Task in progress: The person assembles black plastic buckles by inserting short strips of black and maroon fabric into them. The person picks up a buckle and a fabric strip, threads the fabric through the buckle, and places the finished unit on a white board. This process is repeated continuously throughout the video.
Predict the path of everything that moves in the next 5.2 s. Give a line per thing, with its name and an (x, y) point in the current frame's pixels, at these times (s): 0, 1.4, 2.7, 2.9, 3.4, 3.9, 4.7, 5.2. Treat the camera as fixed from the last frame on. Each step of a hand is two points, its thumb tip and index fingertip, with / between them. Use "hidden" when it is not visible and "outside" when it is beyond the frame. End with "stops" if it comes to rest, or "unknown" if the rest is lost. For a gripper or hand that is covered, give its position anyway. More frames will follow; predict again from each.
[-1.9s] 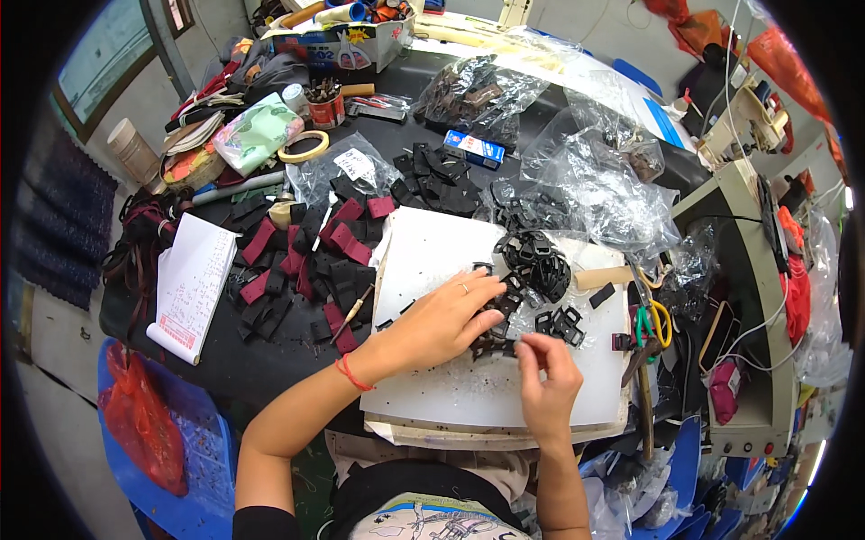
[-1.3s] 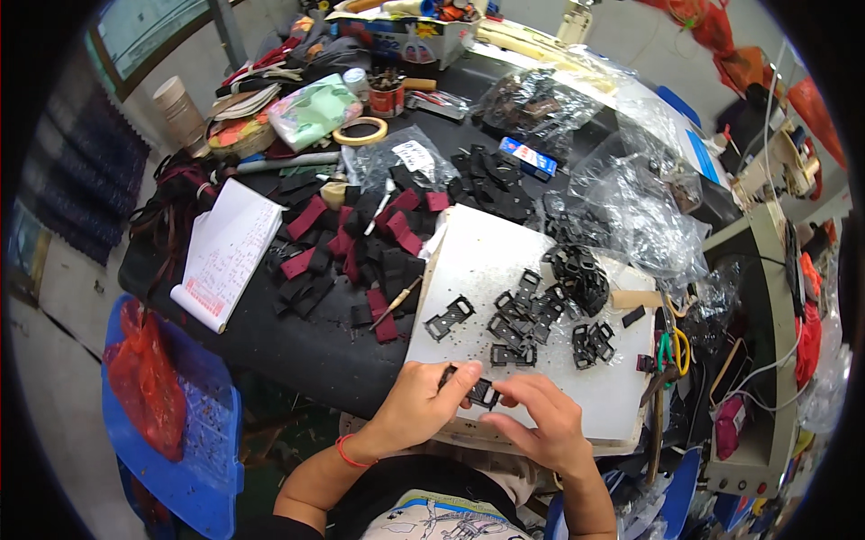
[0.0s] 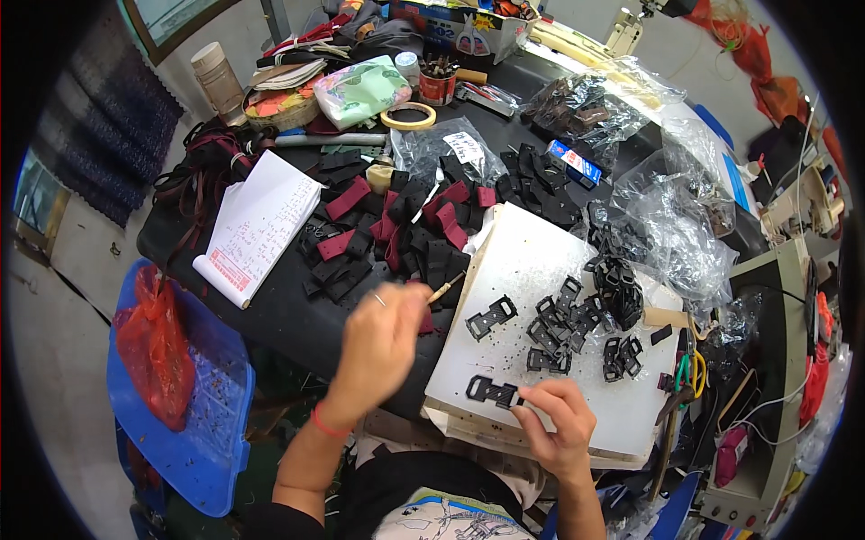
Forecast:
black plastic buckle: (495, 393) (527, 386) (528, 393) (534, 386) hidden hidden hidden hidden
maroon fabric strip: (424, 321) (534, 372) (529, 384) (535, 378) (517, 395) (510, 389) (527, 391) (532, 397)
left hand: (421, 309)/(424, 303) (516, 378)/(528, 365) (519, 407)/(531, 371) (521, 399)/(523, 347) (526, 402)/(529, 388) (518, 398)/(518, 392) (502, 402)/(512, 374) (514, 399)/(524, 376)
right hand: (515, 410)/(523, 393) (528, 389)/(540, 372) (535, 395)/(544, 380) (534, 396)/(541, 382) (541, 399)/(545, 379) (529, 386)/(531, 382) (525, 385)/(530, 380) (531, 391)/(538, 388)

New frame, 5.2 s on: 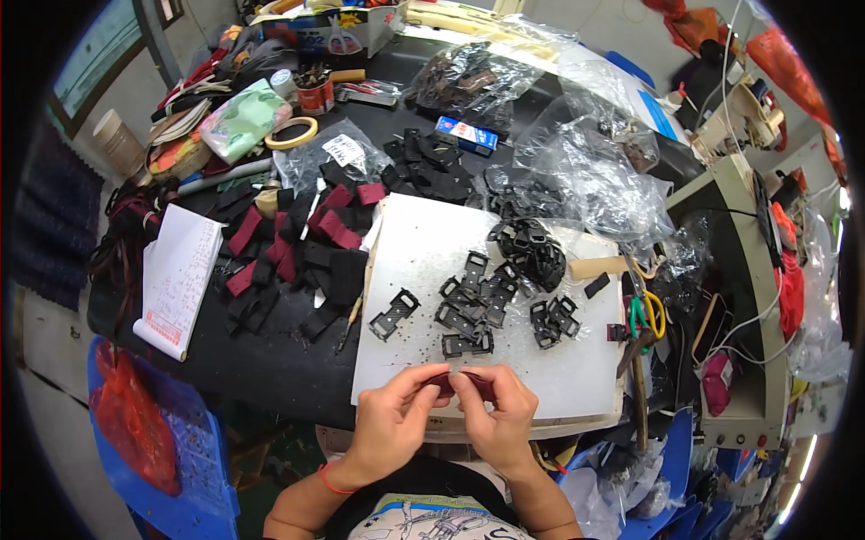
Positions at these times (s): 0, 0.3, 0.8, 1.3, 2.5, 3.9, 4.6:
maroon fabric strip: (462, 385) (607, 337) stops
black plastic buckle: (393, 313) (399, 309) (412, 385) (424, 390) (412, 390) (432, 384) (444, 391)
left hand: (441, 391)/(447, 365) (397, 322)/(386, 293) (422, 377)/(421, 379) (433, 378)/(434, 384) (324, 339)/(319, 329) (424, 390)/(427, 363) (428, 402)/(438, 369)
right hand: (458, 379)/(465, 374) (617, 333)/(628, 330) (445, 387)/(449, 361) (450, 405)/(460, 387) (442, 400)/(440, 383) (435, 381)/(451, 353) (452, 400)/(457, 385)

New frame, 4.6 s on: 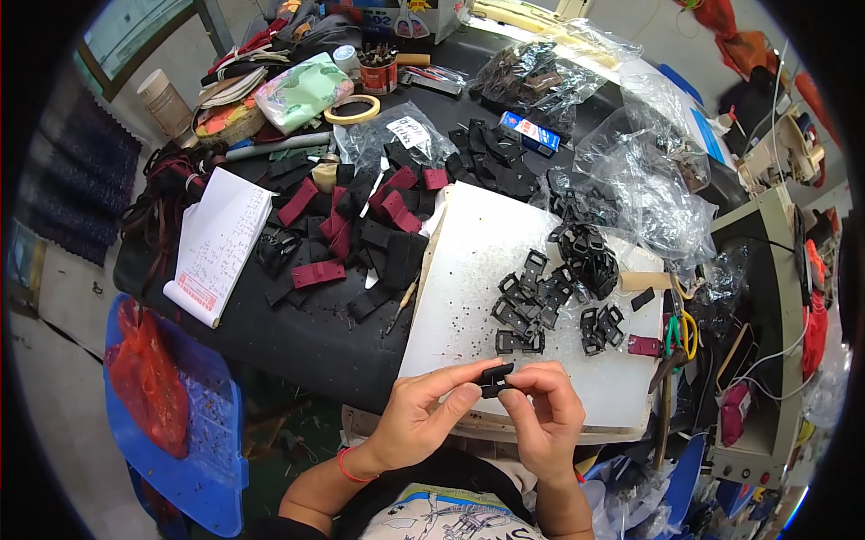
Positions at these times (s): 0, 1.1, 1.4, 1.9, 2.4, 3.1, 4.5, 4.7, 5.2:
black fabric strip: (496, 373) (482, 394) (476, 386) (495, 374) (494, 381) hidden hidden hidden hidden
black plastic buckle: hidden hidden hidden hidden hidden hidden (474, 353) (491, 380) (454, 398)
left hand: (479, 395)/(492, 363) (486, 397)/(496, 386) (487, 391)/(489, 383) (478, 394)/(487, 359) (472, 387)/(485, 366) (532, 346)/(542, 294) (491, 357)/(502, 351) (488, 383)/(495, 366) (451, 381)/(455, 401)
right hand: (500, 395)/(509, 380) (502, 384)/(502, 372) (497, 376)/(499, 376) (512, 359)/(523, 364) (502, 379)/(521, 372) (562, 317)/(558, 286) (484, 392)/(503, 371) (497, 385)/(504, 362) (474, 417)/(480, 391)

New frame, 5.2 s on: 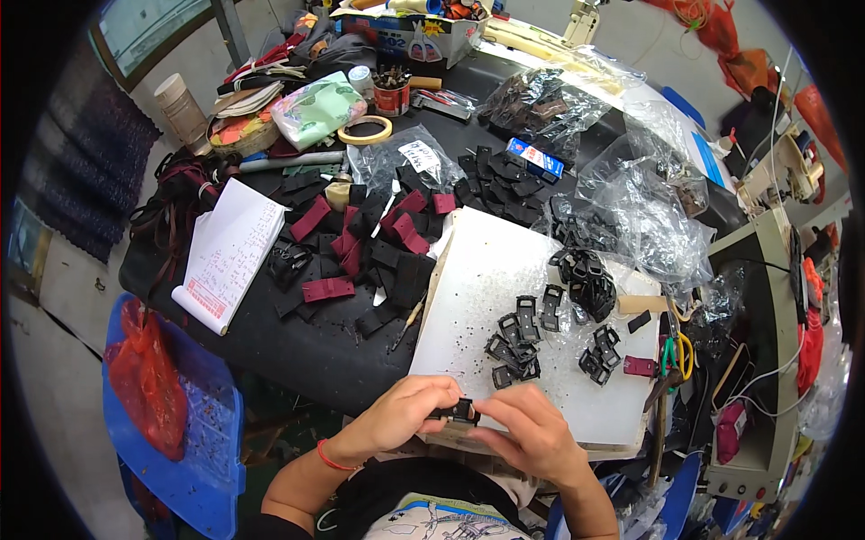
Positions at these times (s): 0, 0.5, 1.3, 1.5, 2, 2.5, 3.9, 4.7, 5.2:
black plastic buckle: (456, 412) (481, 395) (485, 383) (482, 384) (515, 382) (496, 395) hidden hidden hidden
black fabric strip: hidden hidden (485, 368) (485, 372) (486, 376) (496, 381) (491, 395) (497, 386) (489, 388)
left hand: (453, 396)/(456, 414) (406, 282)/(412, 255) (468, 365)/(480, 349) (466, 371)/(480, 358) (479, 394)/(485, 361) (486, 412)/(496, 368) (494, 399)/(498, 384) (479, 406)/(486, 363) (472, 385)/(489, 363)
right hand: (474, 430)/(480, 405) (505, 410)/(514, 396) (492, 392)/(498, 375) (489, 389)/(498, 370) (512, 391)/(538, 370) (499, 408)/(513, 392) (510, 385)/(511, 373) (502, 374)/(506, 368) (500, 381)/(504, 379)

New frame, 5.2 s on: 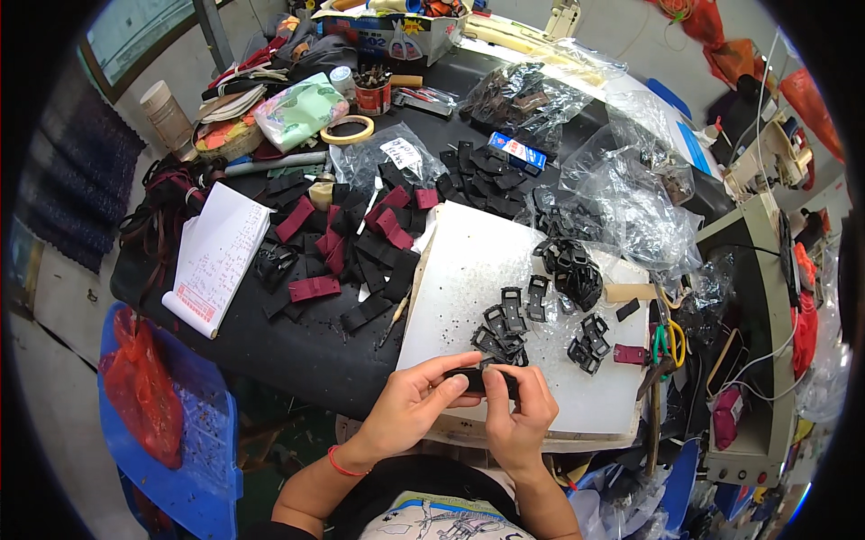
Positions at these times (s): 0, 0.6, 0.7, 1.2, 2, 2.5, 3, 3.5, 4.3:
black plastic buckle: hidden hidden (469, 339) (477, 367) hidden hidden hidden hidden hidden
black fabric strip: (478, 381) (489, 356) (462, 373) (467, 379) (491, 392) (464, 389) (488, 157) hidden hidden
left hand: (461, 378)/(478, 356) (459, 360)/(464, 331) (458, 352)/(467, 319) (455, 371)/(467, 341) (480, 409)/(491, 373) (464, 408)/(469, 369) (489, 183)/(493, 168) (488, 323)/(493, 290) (469, 358)/(467, 371)
right hand: (489, 374)/(493, 371) (493, 363)/(499, 348) (475, 380)/(474, 354) (478, 385)/(494, 349) (505, 364)/(498, 378) (486, 391)/(480, 377) (533, 308)/(524, 267) (560, 312)/(568, 293) (490, 396)/(503, 375)

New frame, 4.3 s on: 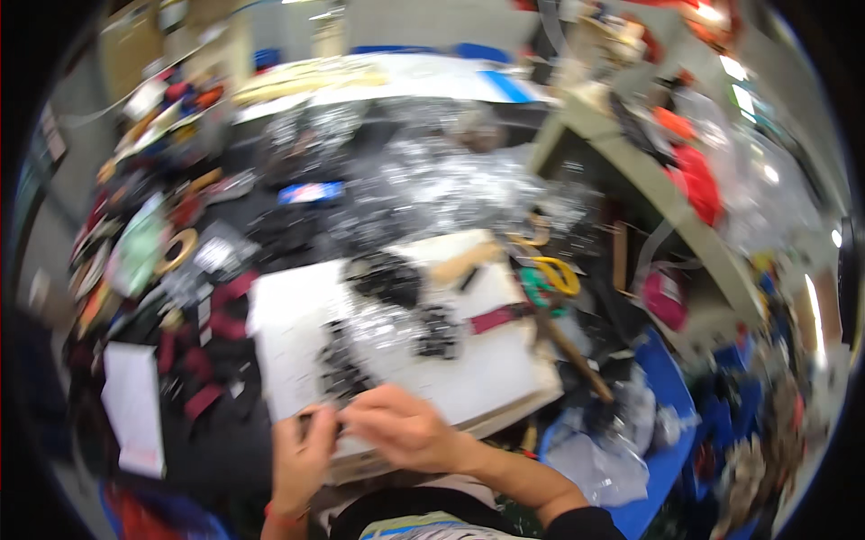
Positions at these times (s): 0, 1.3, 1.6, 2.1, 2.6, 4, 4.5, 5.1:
black plastic buckle: (324, 424) (336, 455) (333, 446) (359, 418) (334, 437) (348, 429) hidden hidden
black fabric strip: (239, 410) (239, 410) (239, 410) (239, 409) (312, 421) (343, 421) (354, 441) (345, 425)
left hand: (323, 410)/(334, 420) (310, 453)/(326, 453) (305, 443)/(320, 447) (239, 412)/(235, 402) (297, 425)/(305, 408) (344, 450)/(331, 412) (337, 440)/(351, 421) (352, 431)/(355, 429)
right hand: (352, 435)/(344, 415) (358, 464)/(337, 443) (351, 447)/(336, 435) (360, 430)/(352, 410) (339, 442)/(336, 428) (349, 439)/(348, 416) (356, 436)/(350, 415) (350, 415)/(348, 410)

